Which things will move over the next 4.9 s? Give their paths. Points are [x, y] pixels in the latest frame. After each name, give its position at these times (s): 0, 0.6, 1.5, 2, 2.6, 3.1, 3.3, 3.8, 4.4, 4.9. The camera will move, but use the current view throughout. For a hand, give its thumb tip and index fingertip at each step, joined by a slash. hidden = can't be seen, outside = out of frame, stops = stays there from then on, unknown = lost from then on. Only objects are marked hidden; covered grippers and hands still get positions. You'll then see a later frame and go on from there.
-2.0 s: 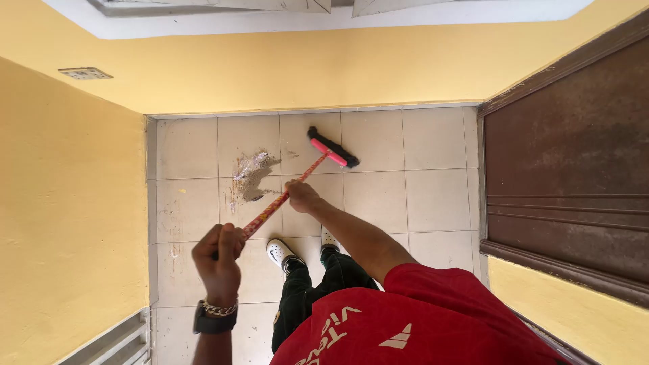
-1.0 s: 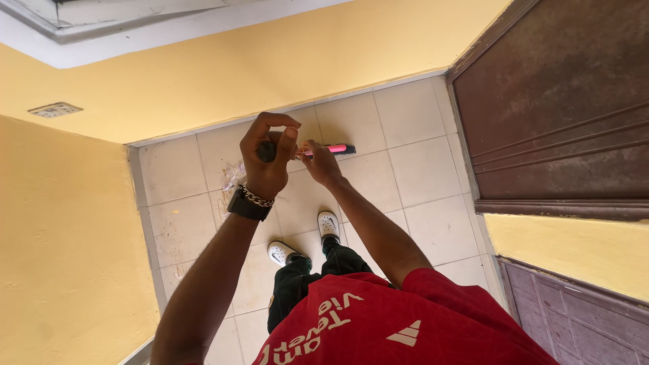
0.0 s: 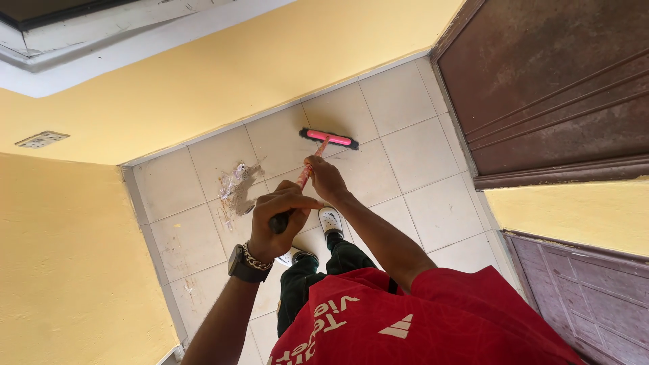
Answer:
pink broom with black bristles and patterned handle: [324, 143] [421, 137] [258, 160] [335, 118] [250, 156] [164, 233] [152, 256] [227, 179] [279, 172] [211, 226]
pile of dust and paper scraps: [237, 188] [237, 188] [237, 188] [237, 188] [237, 188] [193, 222] [191, 244] [208, 237] stops
left hand: [306, 208]/[316, 204] [360, 182]/[367, 178] [177, 224]/[173, 213] [253, 183]/[259, 178] [156, 254]/[163, 247] outside/[59, 357] outside/[66, 361] [164, 271]/[162, 260] [206, 257]/[213, 248] [165, 309]/[164, 298]
right hand: [310, 168]/[307, 161] [383, 165]/[381, 157] [236, 204]/[234, 202] [307, 159]/[305, 155] [239, 201]/[239, 201] [175, 284]/[175, 284] [174, 296]/[173, 294] [238, 214]/[237, 213] [269, 210]/[266, 212] [221, 260]/[219, 262]

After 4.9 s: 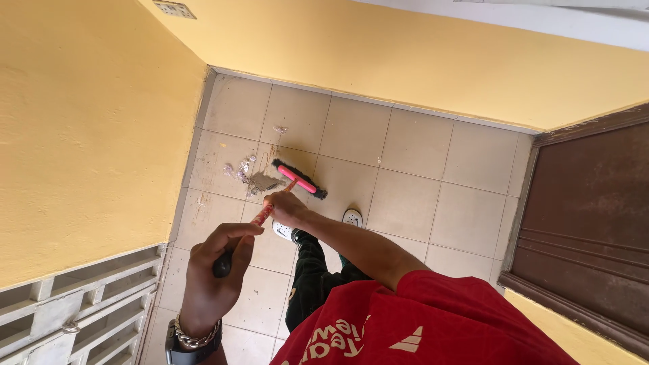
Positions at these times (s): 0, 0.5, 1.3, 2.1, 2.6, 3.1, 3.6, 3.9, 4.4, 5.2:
pink broom with black bristles and patterned handle: [294, 181] [360, 138] [202, 150] [298, 160] [340, 190] [275, 221] [403, 205] [424, 217] [351, 195] [521, 198]
pile of dust and paper scraps: [256, 177] [256, 177] [224, 168] [249, 188] stops
left hand: [248, 240]/[254, 231] [268, 194]/[274, 189] [80, 228]/[84, 218] [195, 207]/[202, 200] [237, 263]/[244, 254] [208, 326]/[208, 314] [323, 257]/[333, 252] [338, 243]/[347, 240] [265, 266]/[271, 257] [448, 210]/[455, 210]
right hand: [270, 210]/[267, 210] [328, 166]/[328, 165] [196, 197]/[199, 197] [281, 185]/[283, 184] [300, 222]/[304, 219] [258, 254]/[259, 252] [359, 214]/[360, 214] [371, 220]/[371, 219] [302, 219]/[300, 217] [450, 195]/[454, 193]

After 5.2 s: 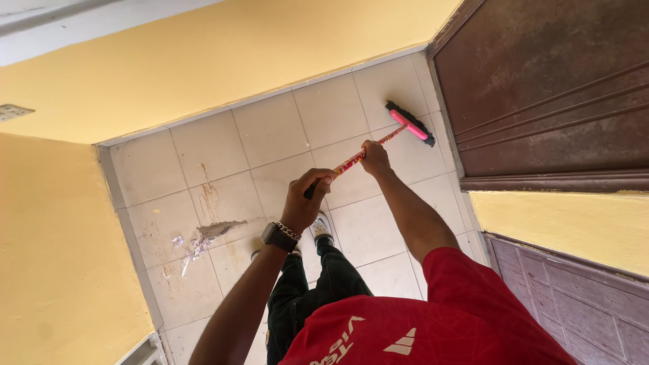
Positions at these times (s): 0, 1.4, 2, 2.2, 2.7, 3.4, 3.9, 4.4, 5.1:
pink broom with black bristles and patterned handle: [404, 127] [246, 215] [344, 266] [313, 270] [241, 311] [472, 362] [399, 331] [281, 323] [209, 294]
left hand: [329, 180]/[336, 176] outside [227, 334]/[233, 347] outside outside outside outside outside outside
right hand: [362, 150]/[364, 147] [224, 262]/[222, 261] [303, 266]/[305, 265] [265, 285]/[267, 283] [206, 326]/[206, 324] [409, 317]/[408, 315] [327, 311]/[326, 307] [235, 338]/[232, 335] [220, 286]/[220, 285]

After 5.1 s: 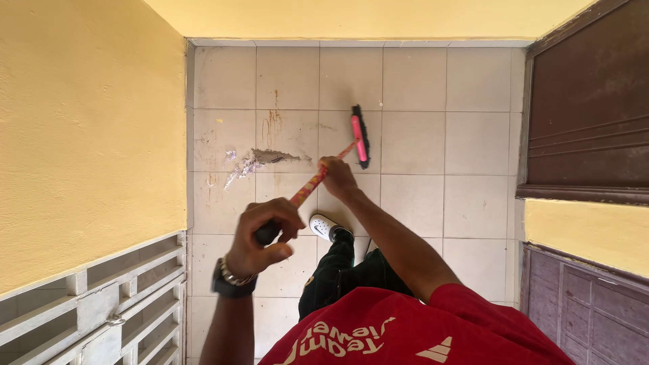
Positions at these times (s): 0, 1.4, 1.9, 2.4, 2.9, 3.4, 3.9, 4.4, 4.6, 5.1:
pink broom with black bristles and patterned handle: [356, 142] [338, 98] [394, 86] [308, 68] [249, 193] [234, 183] [236, 194] [220, 222] [236, 175] [351, 29]
pile of dust and paper scraps: [258, 159] [258, 159] [258, 159] [258, 159] [260, 173] [263, 194] [261, 196] [241, 189] [233, 187] [233, 187]
left hand: [290, 247]/[296, 227] [298, 144]/[296, 151] [380, 30]/[378, 39] [333, 42]/[333, 45] [188, 145]/[189, 143] [159, 138]/[168, 138] [139, 186]/[146, 187] [135, 186]/[145, 183] [168, 123]/[178, 124] [280, 2]/[298, 30]
right hand: [322, 169]/[321, 168] [306, 141]/[307, 133] [339, 77]/[339, 73] [303, 94]/[306, 93] [207, 197]/[202, 187] [191, 185]/[183, 173] [186, 210]/[186, 206] [193, 222]/[188, 216] [207, 173]/[196, 165] [297, 56]/[304, 63]

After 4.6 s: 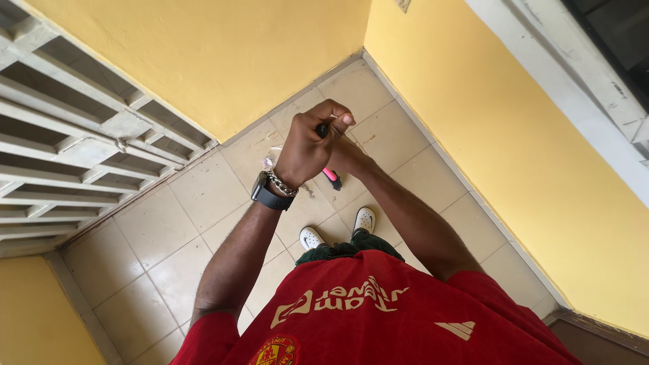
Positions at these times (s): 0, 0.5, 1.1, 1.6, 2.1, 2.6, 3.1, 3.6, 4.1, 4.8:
pink broom with black bristles and patterned handle: [329, 173] [482, 177] [491, 144] [415, 115] [369, 109] [411, 103] [346, 111] [304, 119] [379, 89] [411, 17]
pile of dust and paper scraps: [271, 161] [271, 161] [271, 161] [271, 161] [271, 161] [271, 161] [271, 161] [271, 136] [287, 167] [287, 167]
left hand: [347, 118]/[348, 122] [469, 125]/[457, 146] [428, 106]/[414, 131] [332, 122]/[336, 153] [338, 114]/[342, 137] [367, 105]/[352, 126] [280, 117]/[278, 144] [240, 109]/[246, 141] [325, 56]/[314, 83] outside
right hand: [308, 148]/[308, 137] [430, 149]/[429, 157] [413, 140]/[411, 143] [337, 154]/[335, 154] [321, 141]/[321, 143] [361, 120]/[364, 127] [286, 146]/[292, 147] [254, 147]/[260, 148] [337, 107]/[337, 100] [361, 39]/[361, 34]

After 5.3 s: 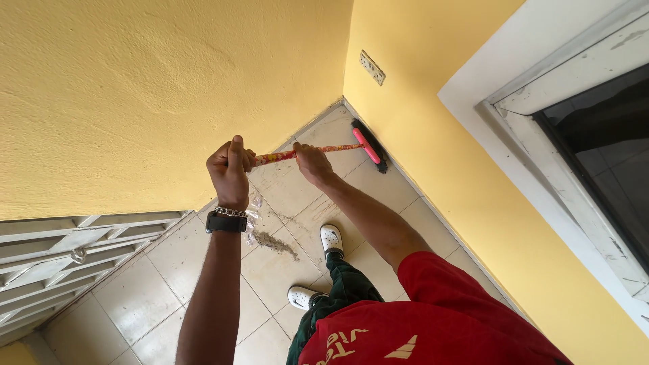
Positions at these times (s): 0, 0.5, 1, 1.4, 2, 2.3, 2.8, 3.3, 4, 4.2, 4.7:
pink broom with black bristles and patterned handle: [362, 146] [338, 128] [283, 175] [345, 142] [336, 130] [293, 169] [243, 244] [221, 268] outside outside [270, 317]
pile of dust and paper scraps: [262, 236] [262, 236] [262, 236] [262, 236] [262, 236] [262, 236] [235, 248] [236, 302] [202, 347] [168, 360] [168, 360]
left hand: [237, 138]/[241, 168] [201, 166]/[209, 195] [162, 231]/[171, 270] [229, 148]/[233, 178] [189, 188]/[199, 217] [151, 270]/[168, 304] outside outside outside outside outside
right hand: [302, 157]/[300, 152] [279, 163]/[272, 154] [240, 215]/[235, 201] [290, 159]/[289, 150] [268, 182]/[260, 184] [243, 233]/[233, 239] [230, 290]/[229, 298] [211, 301]/[208, 305] outside outside [243, 320]/[244, 321]

